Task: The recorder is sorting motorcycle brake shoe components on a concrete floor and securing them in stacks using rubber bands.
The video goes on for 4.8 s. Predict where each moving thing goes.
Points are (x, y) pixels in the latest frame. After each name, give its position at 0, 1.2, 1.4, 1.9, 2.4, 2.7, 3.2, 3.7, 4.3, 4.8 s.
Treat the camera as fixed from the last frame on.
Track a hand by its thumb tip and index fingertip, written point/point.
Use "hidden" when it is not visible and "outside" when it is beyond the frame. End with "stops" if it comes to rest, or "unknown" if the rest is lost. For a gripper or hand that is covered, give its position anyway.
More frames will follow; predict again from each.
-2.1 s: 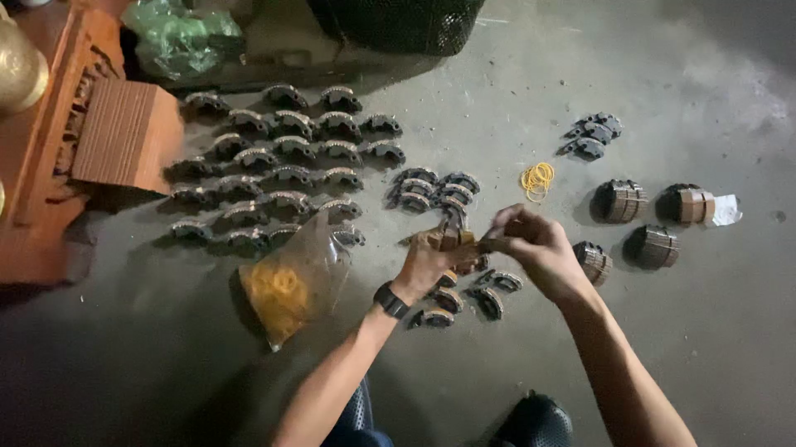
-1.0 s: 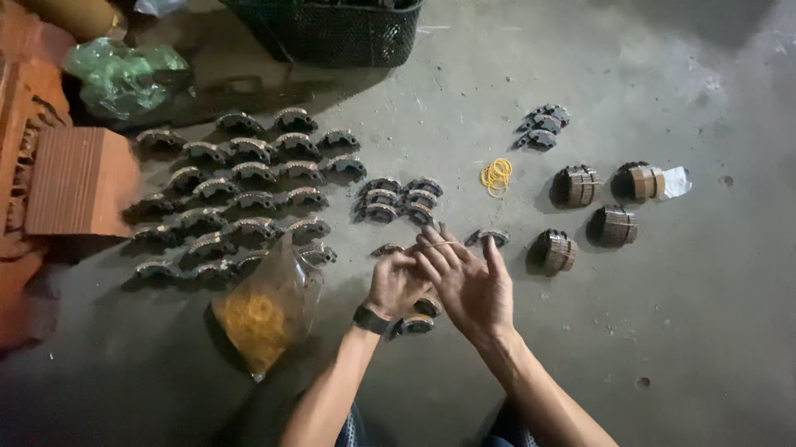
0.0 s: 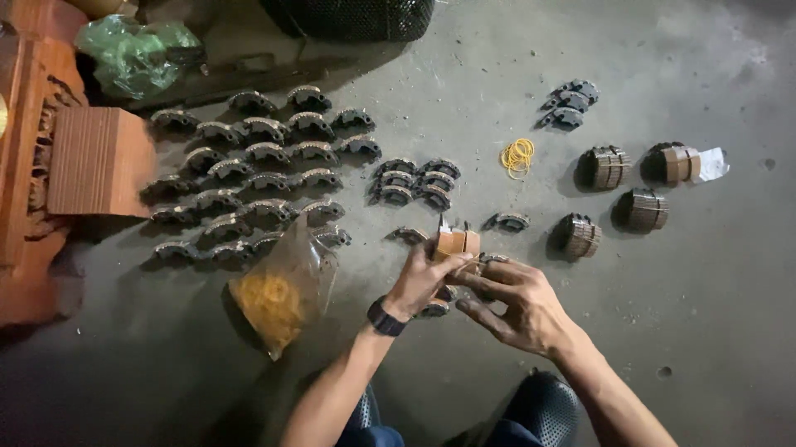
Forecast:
bundle of orange-lined brake shoes: (456, 243) (498, 351) (475, 292) (488, 232) (545, 199) stops
yellow rubber band: (475, 263) (467, 331) hidden hidden hidden hidden hidden hidden hidden hidden
curved brake shoe: (507, 221) (507, 221) (507, 221) (507, 221) (507, 221) (507, 221) (490, 217) (439, 207) (392, 222) (403, 247)
curved brake shoe: (495, 260) (495, 260) (495, 260) (495, 260) (495, 260) (495, 260) (495, 260) (486, 260) (479, 261) (485, 251)
left hand: (462, 261)/(466, 246) (488, 371)/(501, 369) (478, 290)/(494, 298) (447, 263)/(452, 252) (405, 255)/(415, 255) (400, 253)/(409, 255) (405, 261)/(413, 263) (430, 233)/(439, 227) (382, 227)/(397, 219) (387, 243)/(400, 236)
right hand: (464, 306)/(455, 279) (465, 311)/(461, 304) (467, 261)/(449, 235) (478, 244)/(497, 207) (524, 212)/(541, 198) (482, 258)/(486, 247) (489, 236)/(491, 214) (460, 224)/(464, 212) (492, 269)/(500, 246) (486, 266)/(488, 261)

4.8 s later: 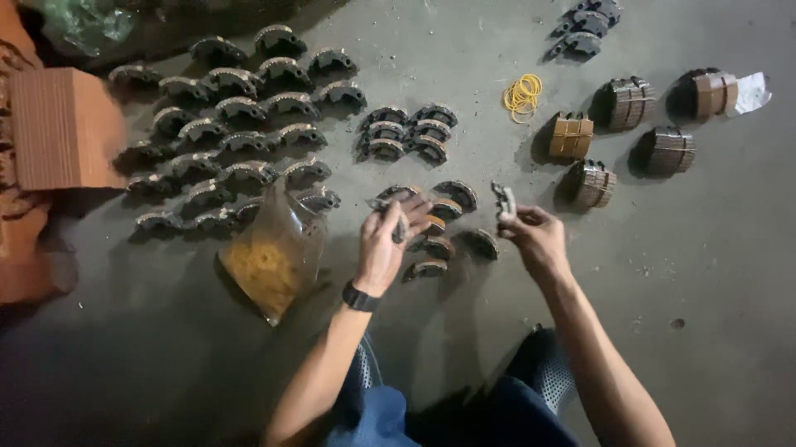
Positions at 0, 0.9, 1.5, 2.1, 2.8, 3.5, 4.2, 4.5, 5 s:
curved brake shoe: (396, 221) (428, 224) (403, 229) (413, 232) (434, 230) (429, 229) (406, 223) (406, 231) (409, 238)
curved brake shoe: (504, 205) (435, 216) (410, 214) (417, 222) (427, 222) (424, 227) (415, 221) (417, 232) (416, 240)
curved brake shoe: (427, 268) (427, 268) (432, 270) (437, 203) (428, 211) (431, 220) (440, 223) (430, 235) (427, 244)
left hand: (390, 203)/(406, 194) (384, 212)/(428, 203) (391, 213)/(407, 197) (357, 225)/(404, 215) (362, 231)/(402, 225) (410, 239)/(418, 228) (421, 231)/(428, 220) (424, 244)/(431, 229) (423, 259)/(423, 248)
right hand: (505, 220)/(509, 213) (440, 241)/(439, 212) (456, 255)/(447, 245) (453, 222)/(449, 200) (442, 233)/(436, 203) (436, 238)/(440, 213) (443, 239)/(453, 221) (431, 257)/(436, 237) (424, 261)/(437, 246)

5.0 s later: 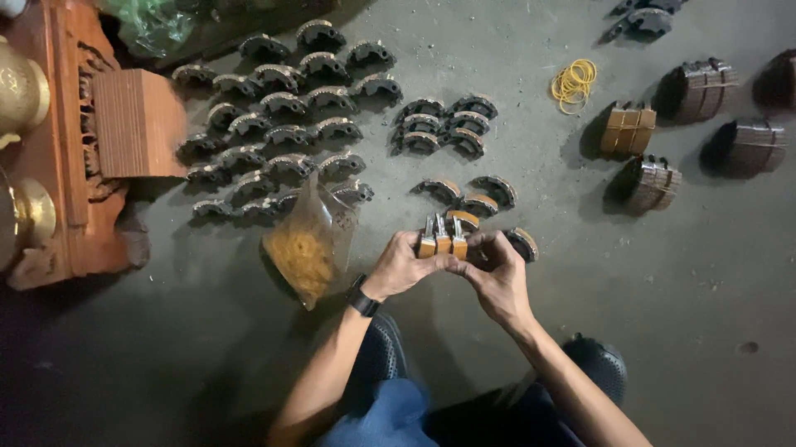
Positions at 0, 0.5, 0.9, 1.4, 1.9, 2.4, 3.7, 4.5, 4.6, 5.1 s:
curved brake shoe: (427, 245) (431, 245) (428, 247) (405, 232) (406, 237) (403, 239) (397, 235) (391, 229) stops
curved brake shoe: (443, 242) (447, 245) (445, 246) (418, 229) (419, 234) (417, 236) (413, 231) (405, 226) stops
curved brake shoe: (459, 245) (461, 246) (458, 247) (431, 227) (431, 234) (429, 235) (427, 227) (419, 222) stops
curved brake shoe: (438, 189) (438, 189) (438, 189) (438, 189) (438, 189) (438, 189) (441, 227) (429, 193) (429, 195) (432, 227)
left hand: (452, 261)/(453, 248) (454, 265)/(454, 248) (455, 265)/(453, 252) (431, 237)/(432, 231) (433, 237)/(435, 229) (431, 242)/(433, 232) (427, 237)/(428, 227) (420, 231)/(424, 215) (422, 234)/(425, 217) (418, 237)/(418, 227)
right hand: (452, 263)/(468, 248) (454, 264)/(467, 247) (452, 266)/(466, 249) (462, 278)/(464, 267) (528, 254)/(536, 248) (488, 224)/(498, 208) (433, 250)/(450, 226) (446, 204)/(442, 189) (445, 200)/(445, 188) (424, 247)/(437, 226)

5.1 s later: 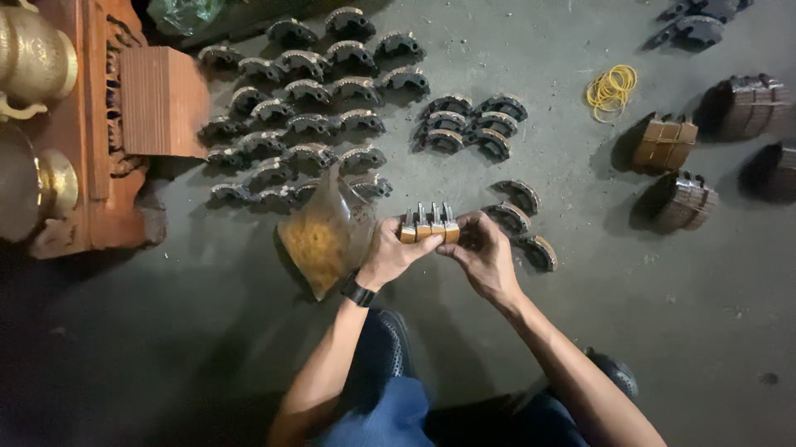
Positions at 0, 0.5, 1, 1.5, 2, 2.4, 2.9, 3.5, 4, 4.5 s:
curved brake shoe: (408, 231) (405, 232) (405, 229) (401, 230) (404, 233) (397, 219) (410, 226) (421, 230) (414, 221) (414, 220)
curved brake shoe: (438, 227) (435, 230) (437, 226) (434, 231) (438, 232) (429, 219) (441, 227) (453, 235) (443, 220) (445, 220)
curved brake shoe: (451, 228) (450, 232) (452, 227) (450, 231) (453, 232) (444, 224) (456, 229) (469, 236) (458, 221) (459, 219)
curved brake shoe: (507, 216) (507, 216) (507, 216) (507, 216) (507, 216) (507, 216) (505, 216) (487, 236) (489, 185) (479, 184)
left hand: (437, 238)/(437, 228) (434, 241)/(436, 230) (436, 239)/(440, 226) (417, 207)/(432, 214) (418, 204)/(433, 210) (441, 230)/(439, 219) (452, 240)/(450, 225) (461, 249)/(460, 230) (454, 234)/(451, 220) (453, 234)/(452, 221)
right hand: (442, 248)/(457, 228) (441, 253)/(454, 233) (456, 243)/(455, 223) (457, 221)/(449, 220) (460, 220)/(450, 220) (446, 248)/(449, 222) (505, 235)/(516, 209) (465, 261)/(483, 230) (489, 196)/(493, 176) (510, 216)/(519, 204)

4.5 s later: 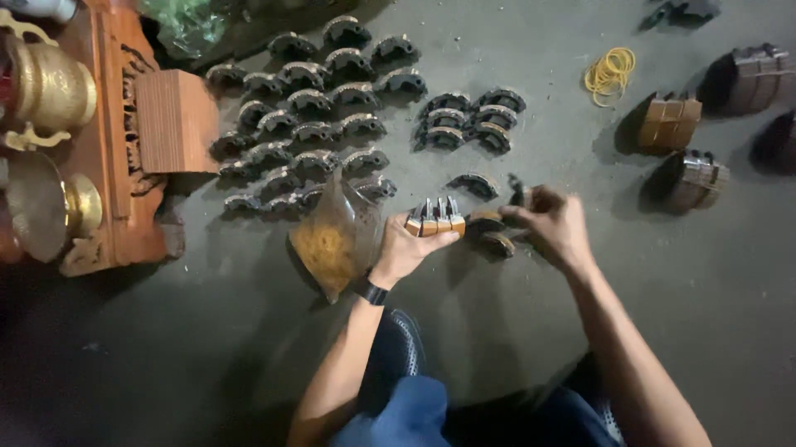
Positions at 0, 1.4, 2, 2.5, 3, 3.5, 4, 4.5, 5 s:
curved brake shoe: (413, 225) (407, 223) (409, 225) (417, 223) (411, 225) (416, 228) (409, 229) (407, 232) (436, 227)
curved brake shoe: (428, 223) (422, 223) (425, 226) (432, 224) (426, 224) (433, 227) (423, 231) (420, 232) (453, 240)
curved brake shoe: (443, 222) (437, 222) (440, 224) (445, 222) (440, 223) (448, 224) (440, 227) (438, 229) (472, 219)
curved brake shoe: (456, 221) (451, 222) (455, 224) (457, 223) (452, 223) (460, 224) (456, 223) (454, 227) (481, 215)
curved brake shoe: (517, 196) (535, 173) stops
curved brake shoe: (485, 222) (485, 227) (470, 224) (470, 224) (462, 227) (469, 227) (472, 223) (470, 227) (490, 212)
left hand: (452, 236)/(450, 223) (447, 235)/(445, 222) (449, 238)/(448, 223) (453, 235)/(451, 223) (447, 233)/(443, 226) (456, 236)/(455, 227) (429, 206)/(453, 209) (428, 210)/(449, 211) (460, 222)/(477, 225)
right hand: (508, 214)/(517, 203) (494, 231)/(496, 215) (461, 245)/(475, 223) (460, 244)/(478, 224) (456, 242)/(467, 222) (457, 247)/(469, 223) (478, 209)/(474, 208) (476, 214)/(473, 210) (472, 239)/(488, 198)

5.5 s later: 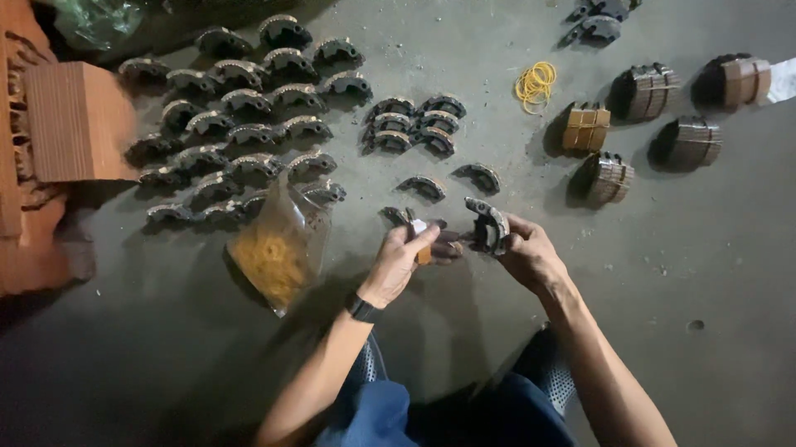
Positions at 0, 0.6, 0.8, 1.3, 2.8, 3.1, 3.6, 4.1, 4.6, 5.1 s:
curved brake shoe: (398, 221) (369, 217) (380, 212) stops
curved brake shoe: (422, 241) (406, 227) stops
curved brake shoe: (483, 228) (465, 221) (436, 223) (424, 234) (405, 253) (405, 255) (412, 221) (419, 224) (437, 234) (473, 228)
curved brake shoe: (491, 226) (473, 219) (446, 219) (442, 223) (431, 232) (427, 233) (490, 203) (443, 224) (450, 230) (485, 234)
curved brake shoe: (500, 226) (480, 216) (454, 218) (458, 211) (456, 216) (454, 218) (507, 200) (462, 225) (463, 227) (496, 237)
left hand: (434, 228)/(443, 230) (411, 218)/(389, 194) (429, 208)/(453, 198) (398, 204)/(433, 195) (360, 245)/(410, 219) (361, 246)/(408, 222) (410, 216)/(417, 203) (438, 227)/(446, 221) (463, 238)/(458, 239) (463, 234)/(493, 228)
right hand: (495, 238)/(482, 217) (471, 234)/(477, 205) (447, 236)/(448, 207) (457, 226)/(465, 201) (472, 210)/(451, 198) (471, 210)/(451, 199) (480, 219)/(487, 193) (462, 238)/(465, 212) (463, 237)/(470, 216) (471, 258)/(498, 222)

